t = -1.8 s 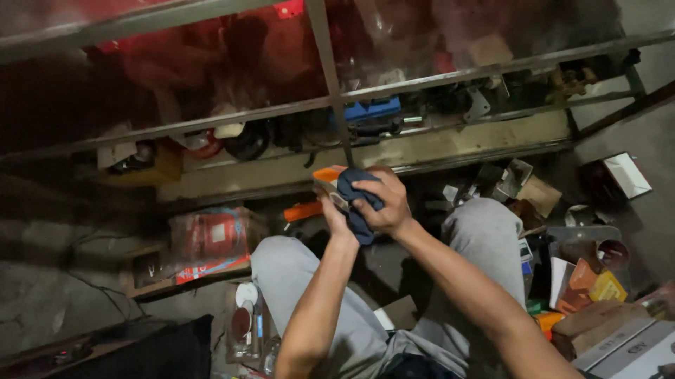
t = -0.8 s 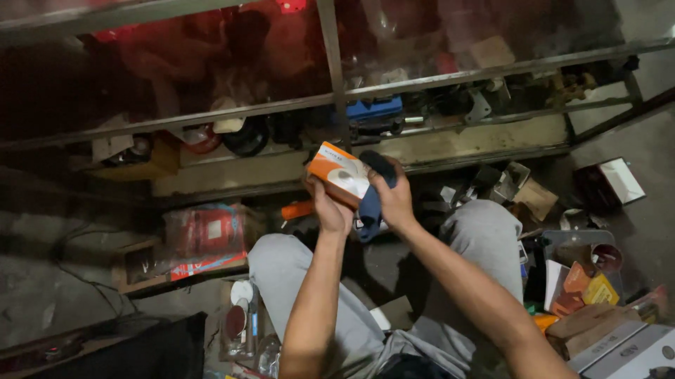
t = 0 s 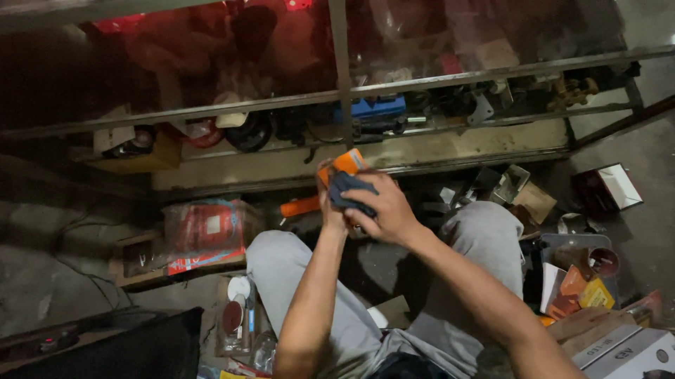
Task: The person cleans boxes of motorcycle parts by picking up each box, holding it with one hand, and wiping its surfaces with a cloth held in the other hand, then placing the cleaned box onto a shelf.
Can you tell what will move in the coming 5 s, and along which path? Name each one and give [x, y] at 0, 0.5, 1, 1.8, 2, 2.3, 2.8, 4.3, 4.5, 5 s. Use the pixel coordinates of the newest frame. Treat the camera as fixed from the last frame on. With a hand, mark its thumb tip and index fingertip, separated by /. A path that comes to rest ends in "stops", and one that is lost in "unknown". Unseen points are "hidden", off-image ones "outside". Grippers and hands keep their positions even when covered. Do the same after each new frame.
orange and white parts box: [344, 175] [357, 213] [364, 215] [323, 183] [339, 185] [342, 183] [367, 188] [344, 190] [355, 206] [347, 207]
dark blue cloth: [351, 194] [367, 184] [385, 165] [361, 181] [379, 174] [391, 161] [424, 149] [379, 210] [374, 177] [348, 205]
left hand: [332, 175]/[335, 161] [344, 181]/[351, 170] [353, 183]/[361, 175] [291, 180]/[315, 165] [306, 180]/[333, 165] [311, 178]/[330, 164] [353, 200]/[337, 175] [355, 232]/[311, 163] [354, 236]/[324, 168] [332, 217]/[326, 172]
right hand: [353, 208]/[352, 186] [360, 188]/[367, 169] [377, 162]/[385, 149] [352, 189]/[365, 169] [373, 174]/[386, 162] [385, 168]/[398, 152] [426, 145]/[421, 144] [370, 184]/[367, 172] [372, 188]/[375, 168] [357, 216]/[352, 196]

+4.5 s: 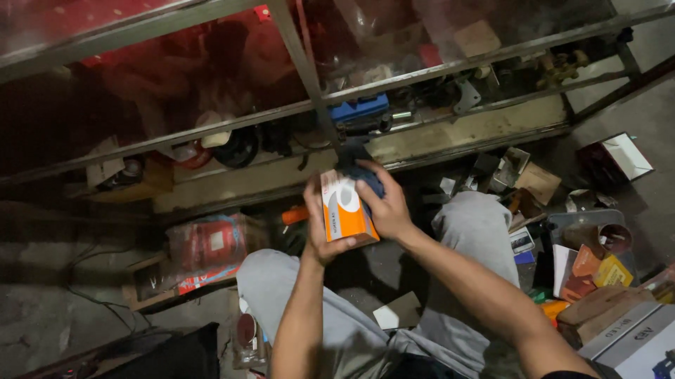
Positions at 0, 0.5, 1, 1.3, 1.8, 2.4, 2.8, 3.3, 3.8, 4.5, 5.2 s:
orange and white parts box: [346, 208] [341, 209] [332, 214] [331, 214] [335, 215] [347, 212] [333, 201] [351, 201] [327, 205] [325, 203] [337, 198]
dark blue cloth: [363, 176] [338, 208] [336, 186] [333, 195] [341, 195] [352, 165] [369, 162] [370, 165] [347, 180] [330, 189] [375, 167]
left hand: [347, 238]/[311, 173] [325, 221]/[316, 176] [313, 215]/[327, 183] [314, 212]/[329, 190] [322, 206]/[336, 193] [332, 222]/[326, 172] [294, 212]/[322, 168] [326, 222]/[348, 188] [316, 213]/[332, 185] [321, 208]/[334, 186] [304, 204]/[340, 178]
right hand: [362, 187]/[363, 166] [348, 219]/[341, 199] [342, 199]/[339, 180] [338, 207]/[333, 187] [344, 194]/[337, 180] [358, 161]/[356, 152] [374, 151]/[371, 141] [370, 163]/[370, 154] [349, 184]/[350, 166] [333, 194]/[335, 179] [377, 145]/[377, 140]

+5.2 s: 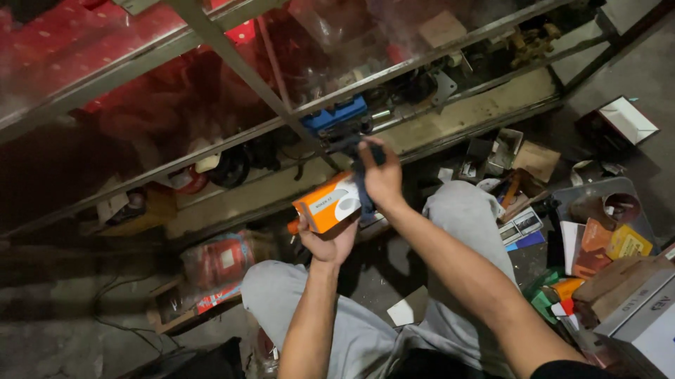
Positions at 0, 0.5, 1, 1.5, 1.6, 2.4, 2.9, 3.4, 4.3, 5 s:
orange and white parts box: [329, 203] [335, 197] [345, 218] [327, 210] [331, 211] [314, 214] [316, 208] [312, 202] [320, 206] [315, 201]
dark blue cloth: [364, 168] [365, 174] [360, 186] [335, 194] [339, 185] [321, 197] [343, 184] [343, 180] [337, 181] [330, 187]
left hand: [297, 213]/[330, 184] [320, 214]/[321, 186] [342, 243]/[337, 187] [323, 206]/[336, 190] [322, 207]/[336, 191] [302, 211]/[318, 195] [282, 217]/[306, 188] [273, 210]/[306, 183] [295, 203]/[304, 191] [296, 197]/[310, 185]
right hand: [362, 147]/[363, 142] [355, 159]/[361, 149] [353, 168]/[353, 165] [334, 196]/[337, 177] [337, 182]/[342, 166] [320, 198]/[319, 179] [347, 163]/[341, 159] [347, 169]/[342, 158] [331, 182]/[340, 158] [328, 182]/[334, 164]

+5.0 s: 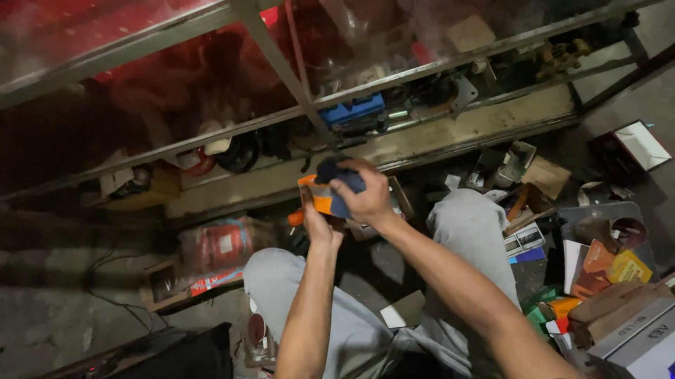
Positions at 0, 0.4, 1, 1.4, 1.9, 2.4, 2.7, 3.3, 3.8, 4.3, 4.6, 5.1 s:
orange and white parts box: [322, 196] [337, 196] [356, 203] [345, 184] [340, 203] [354, 209] [352, 218] [337, 226] [360, 216] [357, 185] [360, 196] [343, 185]
dark blue cloth: [340, 183] [344, 174] [364, 177] [371, 162] [359, 171] [375, 175] [354, 194] [339, 201] [367, 187] [385, 166] [386, 174] [380, 164]
left hand: [303, 190]/[317, 179] [306, 187]/[331, 172] [329, 189]/[339, 184] [314, 192]/[333, 179] [321, 192]/[324, 186] [315, 201]/[346, 188] [343, 207]/[355, 201] [323, 208]/[343, 194] [346, 205]/[354, 184] [378, 204]/[338, 180] [345, 201]/[335, 177] [333, 191]/[326, 177]
right hand: [338, 177]/[345, 160] [362, 164]/[354, 152] [354, 169]/[355, 162] [358, 160]/[373, 144] [353, 170]/[355, 154] [379, 149]/[368, 146] [352, 184]/[349, 171] [339, 210]/[336, 187] [352, 180]/[355, 167] [384, 153]/[384, 150] [391, 151]/[382, 151] [375, 150]/[374, 148]

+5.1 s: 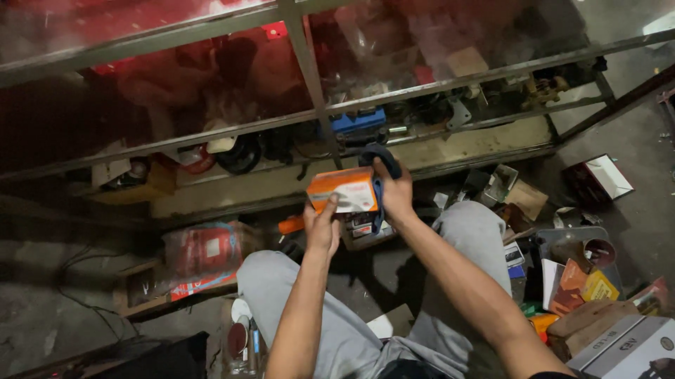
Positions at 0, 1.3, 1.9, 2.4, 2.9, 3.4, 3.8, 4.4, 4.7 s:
orange and white parts box: [343, 192] [354, 206] [342, 194] [348, 204] [349, 190] [341, 214] [352, 213] [360, 204] [349, 187]
dark blue cloth: [381, 175] [367, 171] [336, 154] [311, 179] [311, 188] [314, 191] [311, 193] [303, 198] [315, 207]
left hand: [332, 196]/[325, 182] [329, 192]/[357, 190] [322, 191]/[337, 178] [303, 181]/[317, 172] [310, 185]/[306, 173] [309, 192]/[327, 193] [306, 186]/[332, 183] [318, 194]/[316, 192] [328, 195]/[327, 192]
right hand: [377, 161]/[375, 158] [367, 180]/[377, 159] [365, 170]/[362, 150] [345, 212]/[339, 186] [353, 188]/[349, 172] [349, 207]/[348, 184] [357, 201]/[341, 194] [360, 193]/[355, 177] [353, 177]/[355, 159]

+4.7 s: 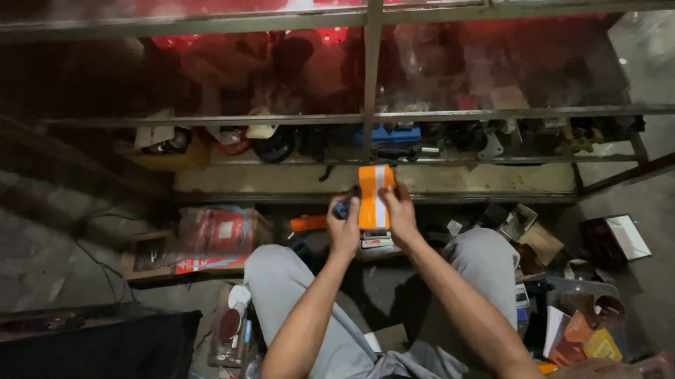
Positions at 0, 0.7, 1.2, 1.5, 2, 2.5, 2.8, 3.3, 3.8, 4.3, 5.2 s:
orange and white parts box: [376, 197] [391, 190] [383, 197] [387, 202] [364, 192] [371, 208] [374, 213] [379, 226] [364, 204] [367, 198] [415, 182]
dark blue cloth: [342, 210] [363, 219] [361, 231] [355, 224] [344, 210] [330, 193] [372, 213] [345, 220] [352, 228] [360, 236] [346, 217]
left hand: [357, 200]/[355, 198] [345, 197]/[361, 191] [350, 196]/[370, 192] [356, 191]/[387, 194] [357, 194]/[358, 181] [338, 187]/[337, 177] [382, 215]/[384, 205] [355, 205]/[358, 206] [330, 183]/[365, 179] [326, 195]/[351, 187] [331, 188]/[349, 187]
right hand: [382, 188]/[386, 172] [395, 180]/[418, 171] [380, 198]/[411, 175] [394, 187]/[386, 175] [367, 223]/[383, 174] [377, 237]/[378, 192] [376, 235]/[380, 209] [395, 239]/[384, 194] [386, 209]/[389, 178] [381, 217]/[397, 169] [431, 213]/[452, 173]

